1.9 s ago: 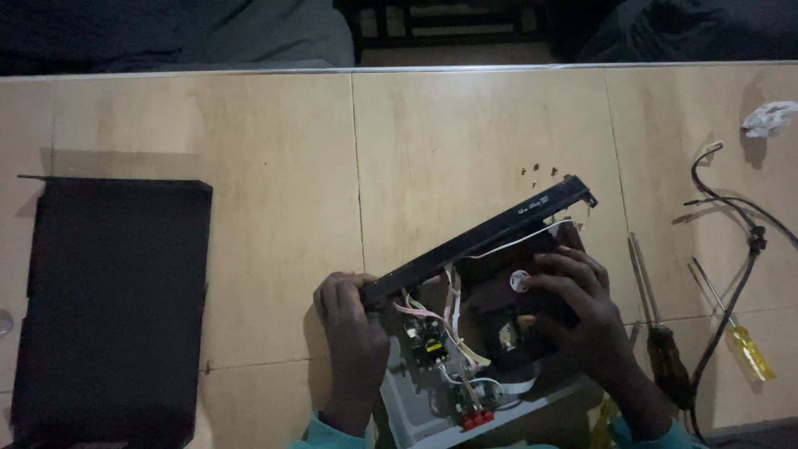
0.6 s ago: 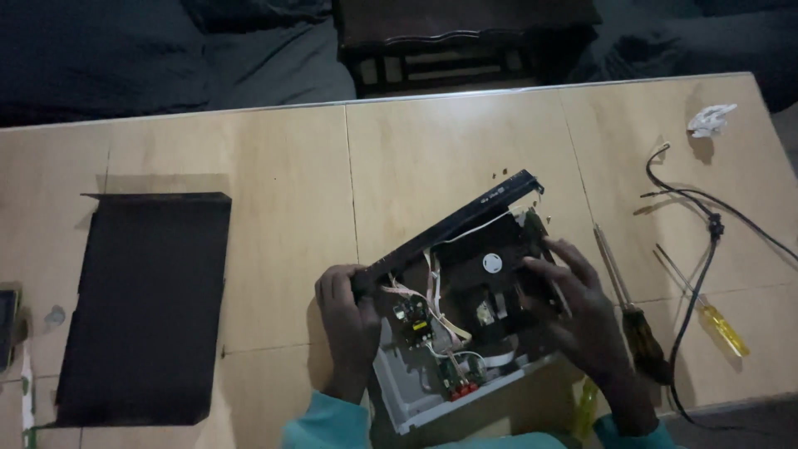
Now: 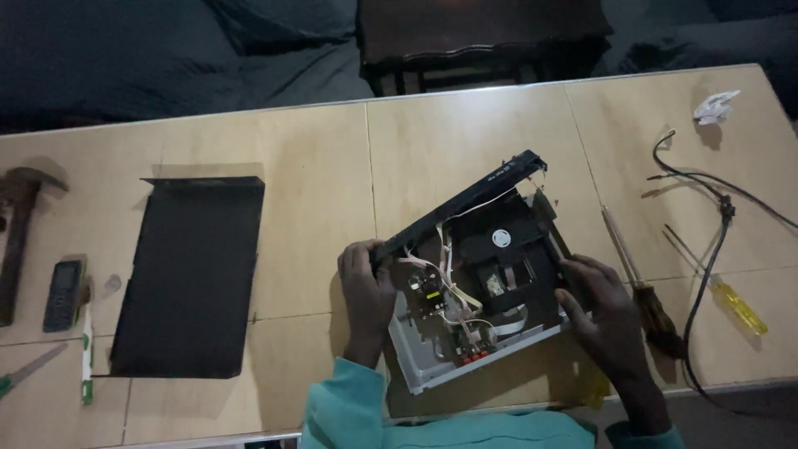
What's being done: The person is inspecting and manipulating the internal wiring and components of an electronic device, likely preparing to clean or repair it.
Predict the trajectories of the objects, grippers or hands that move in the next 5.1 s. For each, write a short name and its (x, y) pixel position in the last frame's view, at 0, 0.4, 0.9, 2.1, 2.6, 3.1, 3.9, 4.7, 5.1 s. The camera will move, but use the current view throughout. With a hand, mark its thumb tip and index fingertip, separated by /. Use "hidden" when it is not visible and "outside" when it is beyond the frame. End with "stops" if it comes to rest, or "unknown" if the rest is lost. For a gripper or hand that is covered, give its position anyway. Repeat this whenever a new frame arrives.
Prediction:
open DVD player: (471, 281) (472, 279) (473, 283) (496, 269) (496, 269) (496, 269) (480, 275) stops
black power cable with white connector: (726, 208) (726, 208) (726, 208) (744, 193) (687, 226) (669, 240) (631, 247) stops
left hand: (384, 263)/(382, 248) (392, 259)/(381, 242) (396, 274)/(378, 246) unknown
right hand: (561, 296)/(565, 263) (572, 306)/(581, 276) (677, 310)/(688, 285) (675, 132)/(678, 134) (755, 158)/(734, 154) (748, 193)/(743, 189) (574, 309)/(569, 294) stops

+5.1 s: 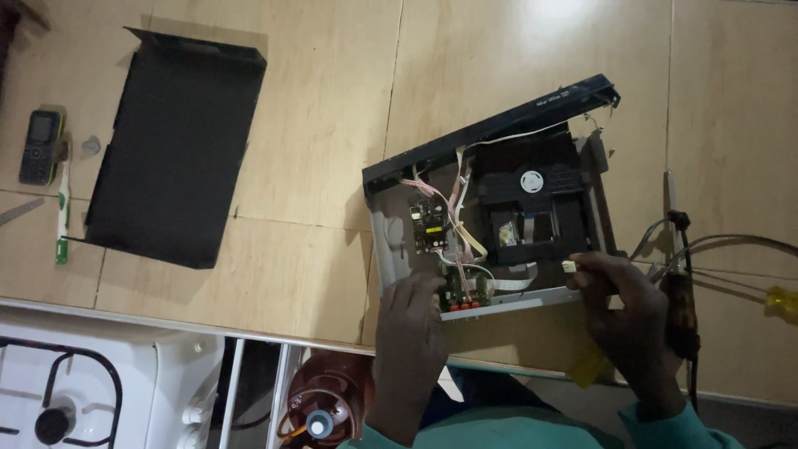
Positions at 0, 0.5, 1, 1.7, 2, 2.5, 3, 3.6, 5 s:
black power cable with white connector: (678, 224) (678, 224) (679, 224) (679, 224) (680, 225) (680, 223) (683, 223) (703, 223) (685, 223)
left hand: (431, 304)/(442, 282) (432, 301)/(437, 271) (430, 302)/(441, 270) (430, 303)/(443, 270) (431, 302)/(443, 273) (430, 304)/(444, 276) (432, 301)/(445, 275) (435, 299)/(447, 274) (394, 266)/(411, 256)
right hand: (580, 278)/(580, 261) (580, 279)/(578, 260) (578, 279)/(578, 260) (579, 279)/(578, 261) (579, 280)/(578, 261) (576, 280)/(576, 261) (576, 279)/(573, 262) (612, 274)/(607, 255) (580, 271)/(575, 258)

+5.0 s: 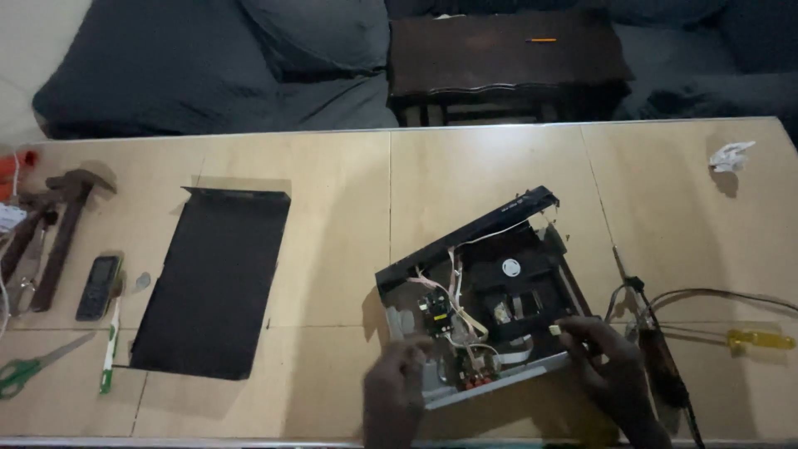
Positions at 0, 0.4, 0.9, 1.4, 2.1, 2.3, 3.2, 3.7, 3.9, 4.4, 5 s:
black power cable with white connector: (635, 287) (629, 288) (621, 284) (613, 277) (611, 269) (607, 269) (598, 267) (602, 268) (605, 270) (599, 266) (610, 265)
left hand: (414, 352)/(427, 341) (394, 286)/(380, 259) (387, 270)/(381, 253) (391, 273)/(380, 254) (393, 277)/(375, 253) stops
right hand: (567, 336)/(561, 326) (567, 344)/(557, 325) (559, 343)/(553, 324) (557, 338)/(550, 322) (560, 337)/(552, 321) (558, 339)/(553, 317) (491, 330)/(488, 333) (498, 337)/(490, 331) (498, 342)/(494, 335) (486, 328)/(488, 328) (505, 331)/(499, 320)

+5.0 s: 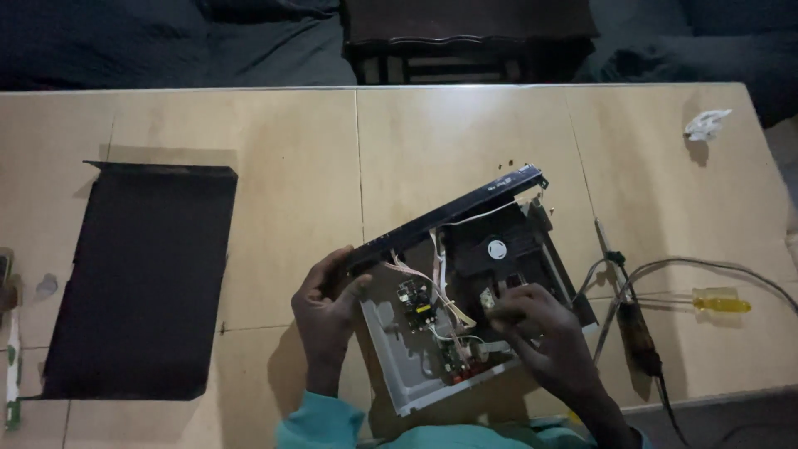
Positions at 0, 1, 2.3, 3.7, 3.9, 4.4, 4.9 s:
right hand: (495, 327)/(488, 315) (557, 346)/(558, 330) (611, 349)/(604, 341) (483, 243)/(478, 223) (457, 258)/(445, 243) (458, 266)/(439, 246) (427, 300)/(417, 287)

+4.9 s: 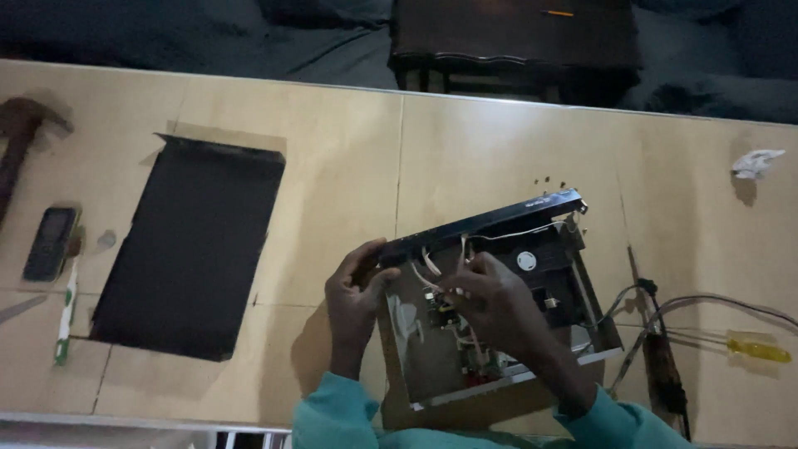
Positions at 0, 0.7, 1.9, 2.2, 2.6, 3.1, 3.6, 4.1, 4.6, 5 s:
right hand: (449, 300)/(440, 287) (485, 329)/(479, 315) (496, 323)/(490, 318) (515, 346)/(511, 340) (498, 370)/(487, 359) (486, 375)/(480, 365) (483, 371)/(483, 367) (494, 364)/(491, 371) (491, 365)/(489, 367) (486, 368)/(484, 365)

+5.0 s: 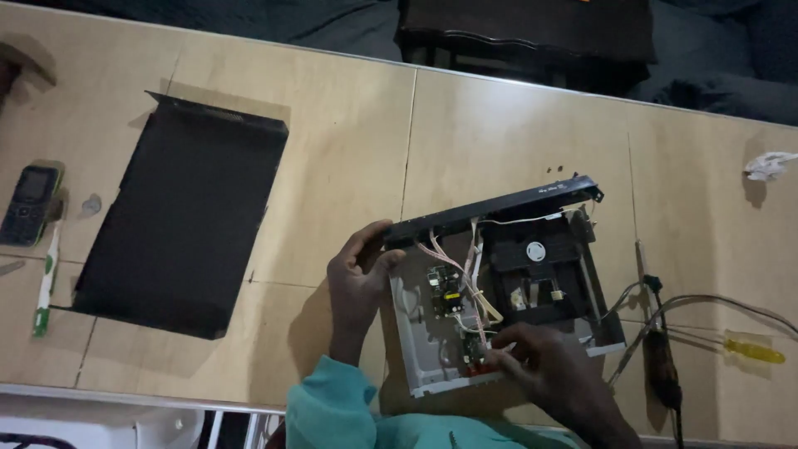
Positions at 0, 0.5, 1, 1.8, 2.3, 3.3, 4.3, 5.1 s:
open DVD player: (496, 292) (495, 293) (494, 294) (496, 299) (498, 301) (497, 305) (500, 320) (504, 342)
left hand: (401, 253)/(388, 224) (402, 254)/(389, 224) (402, 254)/(388, 224) (402, 253)/(390, 224) (399, 254)/(389, 225) (401, 254)/(388, 224) (393, 258)/(391, 228) (420, 304)/(398, 274)
right hand: (490, 359)/(489, 356) (496, 363)/(490, 361) (495, 363)/(482, 356) (491, 362)/(496, 367) (492, 362)/(499, 368) (500, 366)/(501, 372) (497, 378)/(498, 383) (488, 401)/(491, 395)

